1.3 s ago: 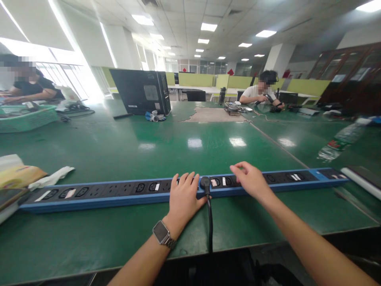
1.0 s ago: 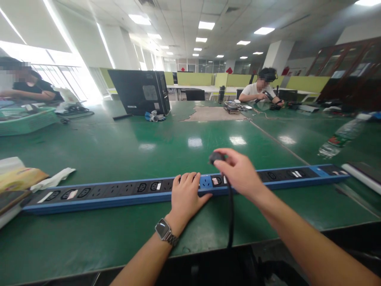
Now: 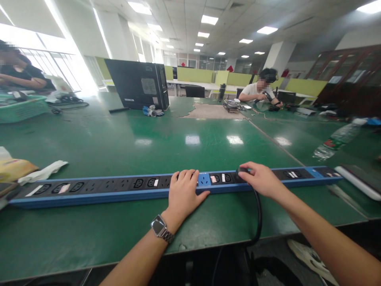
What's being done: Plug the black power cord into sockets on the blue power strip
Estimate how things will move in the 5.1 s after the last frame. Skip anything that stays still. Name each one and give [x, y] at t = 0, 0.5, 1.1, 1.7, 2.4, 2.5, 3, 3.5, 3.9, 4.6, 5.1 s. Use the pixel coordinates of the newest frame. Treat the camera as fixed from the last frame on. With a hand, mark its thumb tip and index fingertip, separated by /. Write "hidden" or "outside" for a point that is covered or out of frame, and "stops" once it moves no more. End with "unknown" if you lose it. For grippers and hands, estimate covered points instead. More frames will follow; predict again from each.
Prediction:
black power cord with plug: [242, 172] [285, 173] [283, 161] [241, 175] [240, 165] [217, 161] [204, 180] [207, 182] [202, 164] [165, 184] [176, 171]
left hand: [207, 191]/[201, 173] [207, 190]/[201, 173] [207, 190]/[201, 172] [208, 190]/[201, 173] [237, 168]/[238, 157] [222, 165]/[218, 154] [207, 182]/[208, 172] [204, 184]/[210, 173] [202, 169]/[202, 155] [168, 185]/[172, 175] [179, 176]/[178, 163]
right hand: [242, 171]/[241, 167] [283, 171]/[286, 172] [276, 163]/[281, 165] [237, 174]/[241, 174] [245, 161]/[248, 169] stops

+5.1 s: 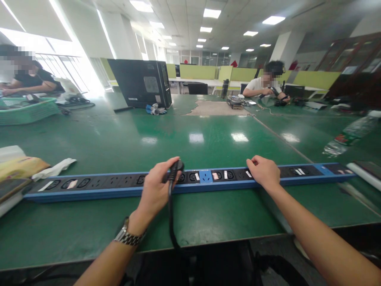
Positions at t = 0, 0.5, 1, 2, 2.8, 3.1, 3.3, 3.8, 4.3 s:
black power cord with plug: [177, 168] [207, 177] [215, 170] [240, 170] [242, 174] [242, 174] [245, 167] [286, 168] [290, 170]
left hand: [180, 173]/[179, 160] [205, 179]/[209, 170] [218, 174]/[218, 163] [241, 172]/[241, 167] [243, 180]/[243, 170] [223, 187]/[220, 171] stops
right hand: [249, 160]/[251, 166] [249, 160]/[251, 166] [249, 158]/[251, 166] [250, 156]/[251, 166] [249, 157]/[251, 166] [244, 160]/[246, 167] [246, 165]/[247, 162] [284, 167]/[282, 166] [285, 170]/[284, 167]

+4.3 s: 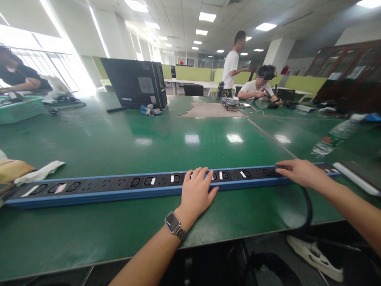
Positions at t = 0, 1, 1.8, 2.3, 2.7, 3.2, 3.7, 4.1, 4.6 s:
black power cord with plug: [281, 170] [238, 173] [225, 145] [198, 174] [204, 178] [174, 157] [160, 179] [159, 183] [198, 174]
left hand: [216, 187]/[213, 172] [209, 187]/[205, 172] [228, 150]/[224, 141] [200, 177]/[201, 169] [201, 183]/[205, 172] [179, 164]/[176, 151] [162, 182]/[164, 172] [162, 185]/[165, 174] [199, 177]/[200, 167]
right hand: [276, 170]/[275, 167] [235, 172]/[237, 171] [243, 162]/[245, 169] stops

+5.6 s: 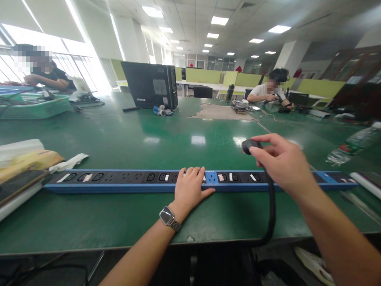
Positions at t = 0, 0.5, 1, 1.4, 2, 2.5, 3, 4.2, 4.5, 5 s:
black power cord with plug: [250, 147] [249, 176] [261, 162] [294, 175] [278, 165] [248, 175] [249, 175] [207, 173] [211, 177] [193, 161]
left hand: [213, 190]/[205, 170] [212, 189]/[205, 170] [213, 189]/[205, 170] [213, 189]/[205, 170] [213, 189]/[205, 170] [213, 189]/[205, 170] [220, 189]/[216, 172] [207, 174]/[208, 164] [211, 180]/[216, 170] [194, 169]/[192, 156]
right hand: [246, 151]/[246, 146] [245, 174]/[248, 175] [259, 159]/[261, 160] [293, 174]/[293, 173] [273, 164]/[276, 165] [247, 170]/[249, 172] [243, 174]/[247, 175] [253, 166]/[255, 173] stops

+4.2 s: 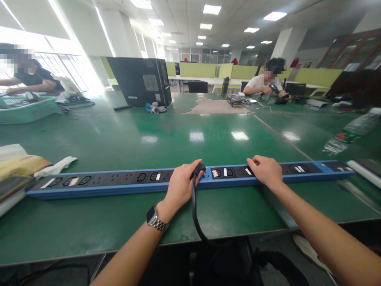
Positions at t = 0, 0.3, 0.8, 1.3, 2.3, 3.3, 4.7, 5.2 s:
black power cord with plug: [199, 169] [205, 174] [183, 158] [165, 179] [205, 174] [246, 169] [286, 168] [285, 167]
left hand: [200, 170]/[201, 160] [204, 176]/[209, 166] [184, 166]/[182, 153] [167, 179]/[172, 170] [204, 176]/[208, 166] [221, 180]/[214, 166] stops
right hand: [248, 159]/[251, 167] [249, 160]/[251, 167] [249, 160]/[251, 167] [250, 160]/[252, 167] [249, 160]/[252, 167] [241, 168]/[242, 171] [283, 168]/[290, 169] [283, 166]/[289, 168]

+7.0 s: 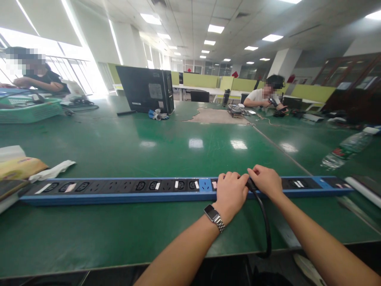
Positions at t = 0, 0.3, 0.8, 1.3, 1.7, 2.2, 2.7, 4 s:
black power cord with plug: [249, 183] [213, 158] [205, 183] [208, 186] [150, 170] [166, 187] [197, 179] [245, 169]
left hand: [247, 186]/[249, 177] [218, 164]/[214, 154] [206, 186]/[208, 179] [210, 191]/[211, 179] [161, 172]/[157, 162] [170, 189]/[172, 179] [196, 181]/[196, 171] [211, 197]/[205, 177]
right hand: [250, 169]/[254, 177] [250, 169]/[253, 177] [250, 169]/[254, 177] [250, 170]/[254, 177] [250, 170]/[254, 178] [250, 170]/[254, 177] [251, 169]/[254, 177] [245, 169]/[243, 165]

